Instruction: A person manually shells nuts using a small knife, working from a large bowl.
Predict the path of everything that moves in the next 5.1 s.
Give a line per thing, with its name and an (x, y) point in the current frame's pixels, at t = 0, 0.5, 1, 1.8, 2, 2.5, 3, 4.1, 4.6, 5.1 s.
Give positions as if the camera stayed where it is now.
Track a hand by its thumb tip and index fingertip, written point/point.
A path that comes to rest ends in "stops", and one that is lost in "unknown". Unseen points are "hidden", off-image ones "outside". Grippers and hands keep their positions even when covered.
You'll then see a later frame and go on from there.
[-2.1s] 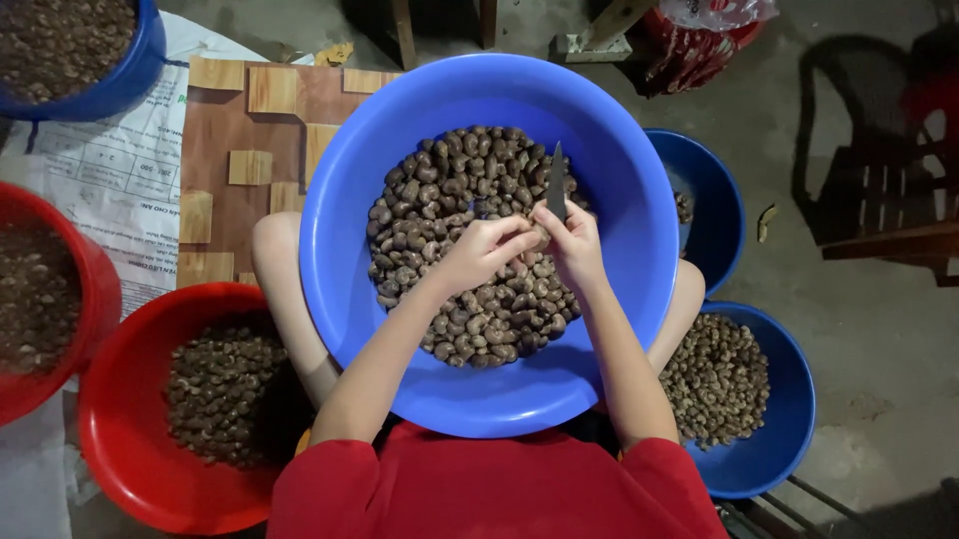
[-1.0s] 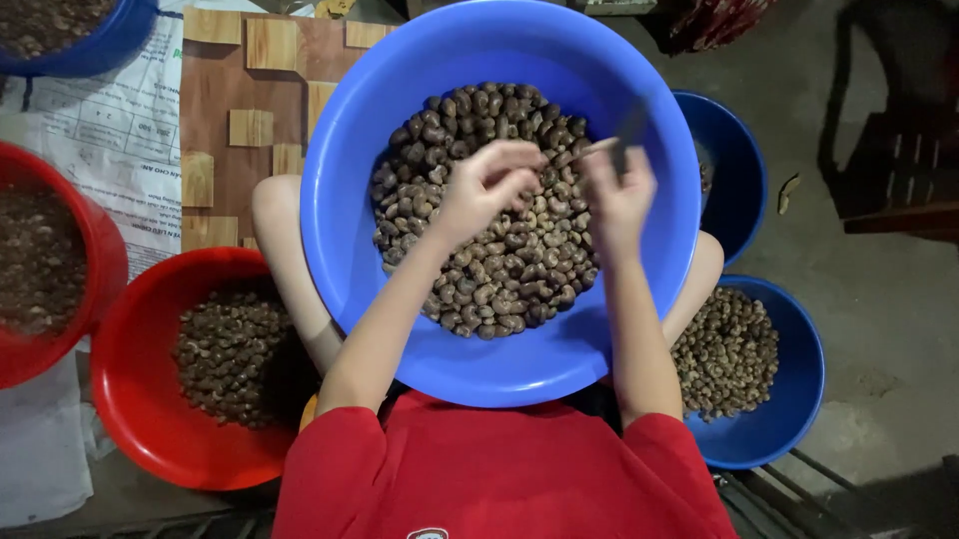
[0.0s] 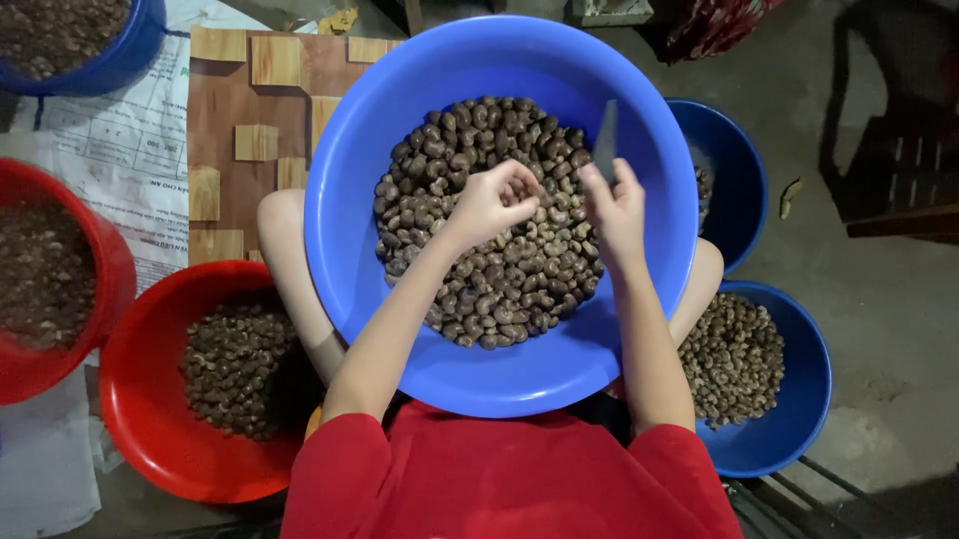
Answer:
small dark knife: (605, 150) (565, 175) (569, 155) (553, 172) (568, 170) (568, 178) (564, 177) (571, 164) (550, 180) (587, 156)
brown cashew nut: (532, 196) (519, 167) (515, 164) (517, 166) (544, 201) (539, 186) (514, 174) (545, 185) (533, 173) (548, 181)
left hand: (534, 203)/(534, 188) (518, 178)/(515, 162) (511, 177)/(509, 161) (515, 177)/(513, 165) (540, 209)/(545, 188) (526, 188)/(541, 199) (517, 182)/(518, 182) (549, 201)/(550, 176) (527, 187)/(526, 178) (542, 198)/(532, 178)
right hand: (588, 169)/(586, 174) (564, 186)/(562, 183) (576, 171)/(580, 180) (561, 182)/(566, 186) (555, 190)/(549, 198) (548, 191)/(546, 187) (563, 178)/(566, 178) (559, 185)/(543, 184) (560, 190)/(566, 195) (566, 182)/(566, 172)

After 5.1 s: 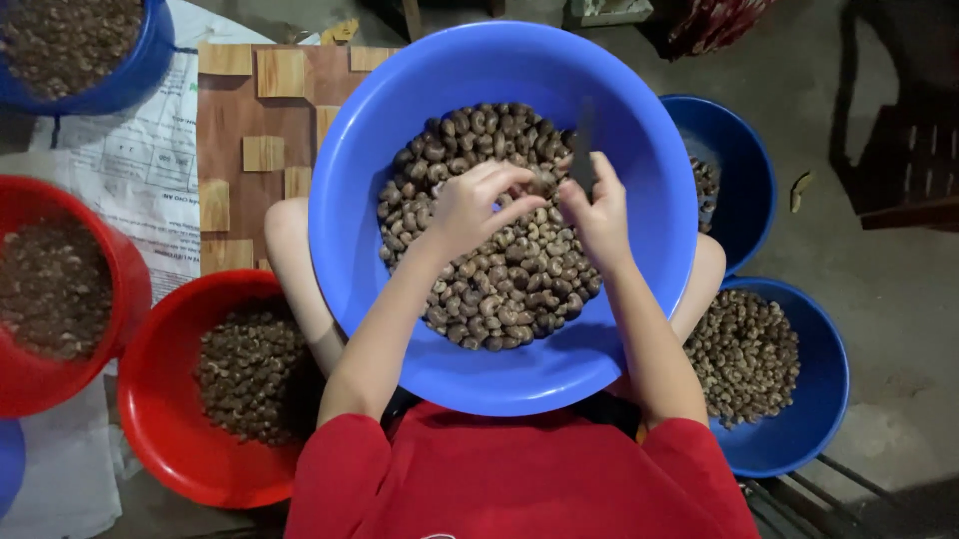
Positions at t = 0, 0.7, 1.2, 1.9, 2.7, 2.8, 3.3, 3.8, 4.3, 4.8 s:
small dark knife: (583, 156) (738, 155) (556, 166) (558, 175) (534, 181) (554, 179) (548, 171) (559, 171) (553, 163) (556, 171)
brown cashew nut: hidden hidden (524, 185) (509, 155) (510, 170) (512, 173) (523, 196) (506, 159) (505, 164) (534, 199)
left hand: (538, 198)/(529, 178) (464, 205)/(468, 201) (525, 195)/(512, 178) (504, 168)/(513, 166) (514, 184)/(514, 180) (514, 189)/(514, 185) (523, 203)/(525, 183) (500, 170)/(500, 153) (502, 176)/(502, 158) (540, 218)/(539, 194)
right hand: (563, 182)/(563, 172) (709, 143)/(727, 133) (535, 192)/(543, 185) (555, 184)/(559, 186) (546, 193)/(546, 194) (557, 185)/(559, 186) (536, 190)/(539, 197) (561, 182)/(564, 181) (567, 183)/(569, 177) (554, 192)/(545, 190)

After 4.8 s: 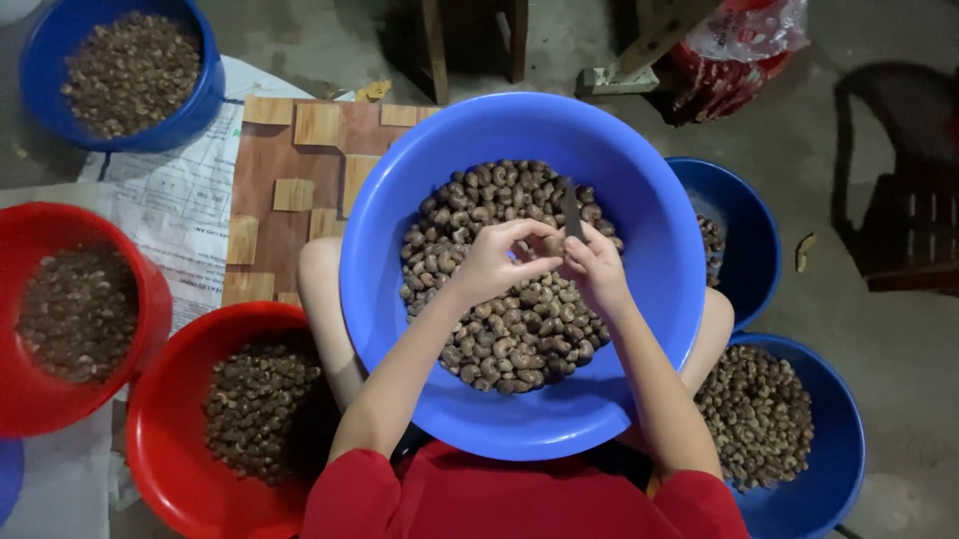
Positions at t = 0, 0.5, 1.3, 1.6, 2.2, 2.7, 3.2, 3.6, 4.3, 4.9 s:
small dark knife: (572, 219) (581, 229) (609, 217) (744, 206) (559, 215) (581, 236) (573, 231) (571, 208) (592, 216) (580, 213)
brown cashew nut: (551, 244) (551, 231) (575, 239) hidden hidden hidden hidden hidden hidden hidden
brown cashew nut: hidden hidden hidden hidden (522, 203) (529, 214) (527, 206) (537, 214) (562, 236) (542, 208)
left hand: (557, 262)/(557, 239) (546, 243)/(548, 229) (571, 253)/(572, 226) (527, 266)/(537, 264) (525, 215)/(522, 200) (528, 221)/(519, 203) (528, 215)/(518, 201) (534, 220)/(528, 203) (550, 238)/(562, 256) (530, 221)/(534, 209)
right hand: (569, 238)/(561, 235) (583, 232)/(579, 227) (573, 233)/(589, 222) (700, 192)/(762, 188) (570, 232)/(568, 223) (578, 237)/(577, 241) (577, 235)/(576, 233) (580, 221)/(586, 230) (568, 235)/(566, 226) (581, 215)/(590, 227)

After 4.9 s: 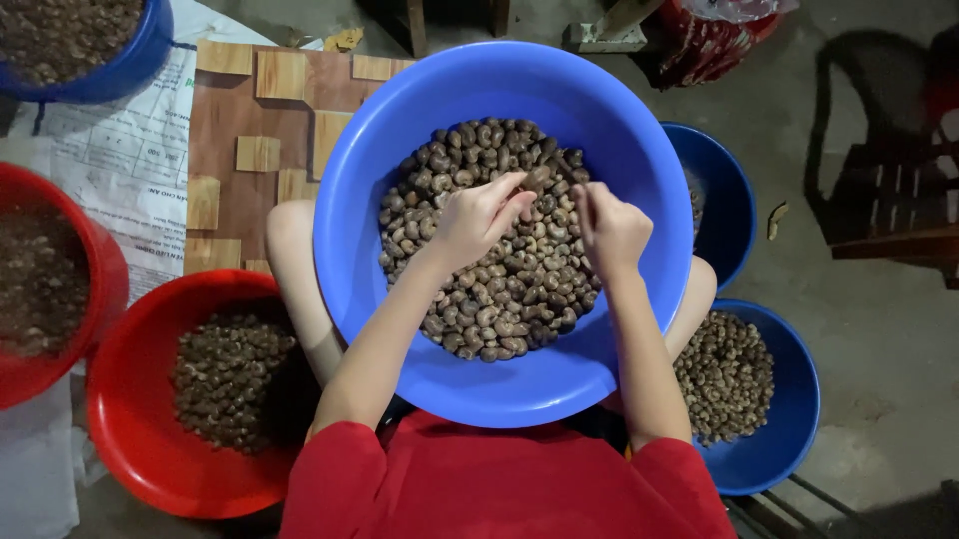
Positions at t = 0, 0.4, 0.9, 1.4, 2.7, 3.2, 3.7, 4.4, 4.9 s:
small dark knife: (574, 184) (576, 181) (588, 186) (561, 211) (726, 174) (624, 169) (546, 178) (567, 189) (561, 197)
brown cashew nut: (536, 178) (548, 211) (551, 216) (543, 203) hidden hidden hidden hidden hidden
brown cashew nut: hidden hidden hidden hidden hidden (570, 196) (517, 197) (508, 176) (505, 174)
left hand: (524, 192)/(527, 179) (538, 219)/(535, 202) (562, 230)/(559, 209) (544, 220)/(532, 199) (549, 237)/(565, 211) (560, 218)/(567, 192) (513, 208)/(525, 184) (506, 184)/(517, 188) (499, 183)/(509, 195)
right hand: (576, 186)/(584, 199) (562, 201)/(559, 217) (564, 206)/(559, 208) (561, 214)/(562, 213) (693, 163)/(741, 162) (588, 184)/(602, 175) (523, 201)/(530, 192) (566, 196)/(566, 194) (562, 204)/(562, 200)

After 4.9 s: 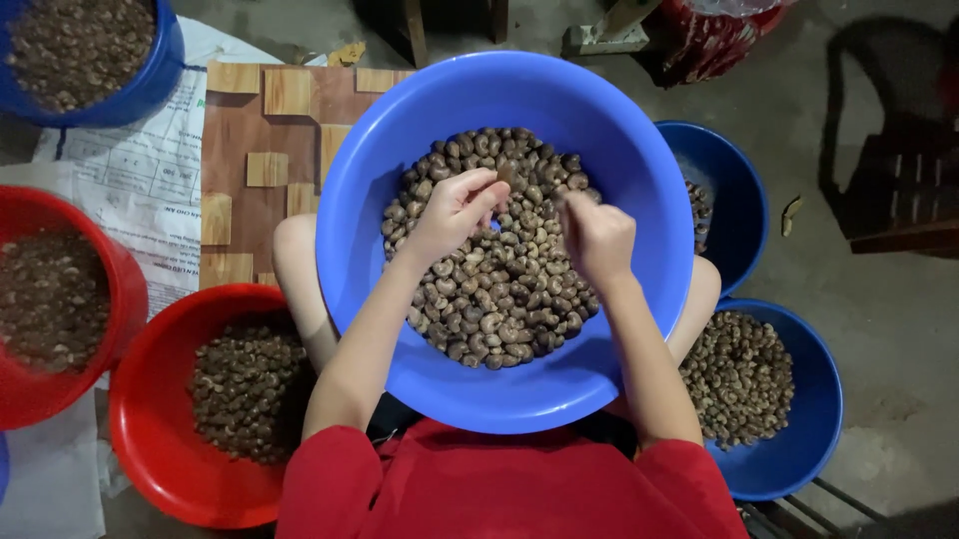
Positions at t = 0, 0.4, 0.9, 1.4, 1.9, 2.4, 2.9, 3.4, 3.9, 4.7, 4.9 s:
small dark knife: (563, 196) (536, 192) (559, 202) (555, 186) (542, 194) (556, 191) (533, 203) (538, 204) (626, 181) (548, 188) (554, 184)
brown cashew nut: (505, 175) (514, 181) (508, 184) (529, 222) (515, 182) (530, 218) (522, 196) (525, 195) hidden hidden hidden
left hand: (499, 183)/(510, 195) (511, 193)/(519, 176) (510, 193)/(510, 183) (546, 234)/(526, 212) (518, 193)/(516, 164) (532, 229)/(535, 203) (513, 206)/(519, 201) (521, 205)/(515, 193) (537, 218)/(522, 183) (516, 195)/(524, 193) (519, 199)/(530, 201)
right hand: (565, 203)/(564, 199) (550, 207)/(552, 208) (559, 202)/(561, 207) (536, 206)/(540, 216) (550, 206)/(564, 222) (547, 211)/(546, 219) (538, 215)/(548, 230) (542, 208)/(551, 223) (591, 190)/(601, 191) (536, 205)/(544, 200) (544, 199)/(548, 194)

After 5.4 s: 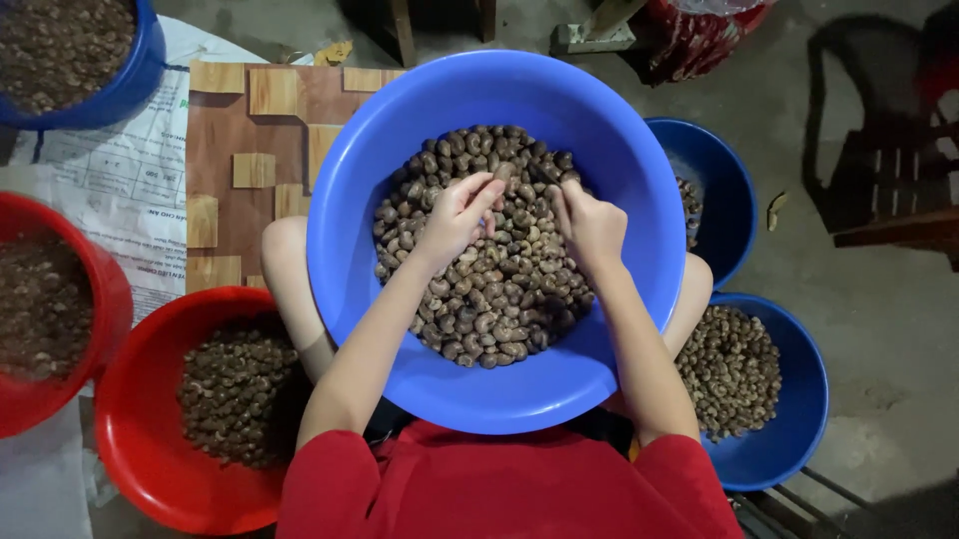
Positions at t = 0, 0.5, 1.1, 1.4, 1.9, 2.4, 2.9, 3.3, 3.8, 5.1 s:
small dark knife: (551, 178) (544, 181) (547, 183) (547, 183) (542, 191) (553, 196) (548, 200) (551, 199) (548, 193) (616, 187)
brown cashew nut: (503, 172) (513, 189) (516, 199) (505, 193) (517, 196) (532, 214) (520, 198) (519, 198) (510, 186) hidden
left hand: (495, 183)/(505, 183) (508, 201)/(510, 190) (519, 208)/(513, 193) (505, 199)/(497, 186) (506, 205)/(504, 192) (534, 222)/(538, 214) (516, 208)/(525, 207) (512, 206)/(513, 201) (501, 198)/(511, 204) (554, 290)/(542, 288)
right hand: (556, 190)/(566, 197) (556, 195)/(567, 205) (535, 198)/(544, 196) (559, 200)/(563, 202) (549, 205)/(557, 209) (544, 214)/(551, 228) (553, 209)/(561, 217) (556, 208)/(563, 213) (554, 204)/(560, 209) (603, 181)/(606, 195)

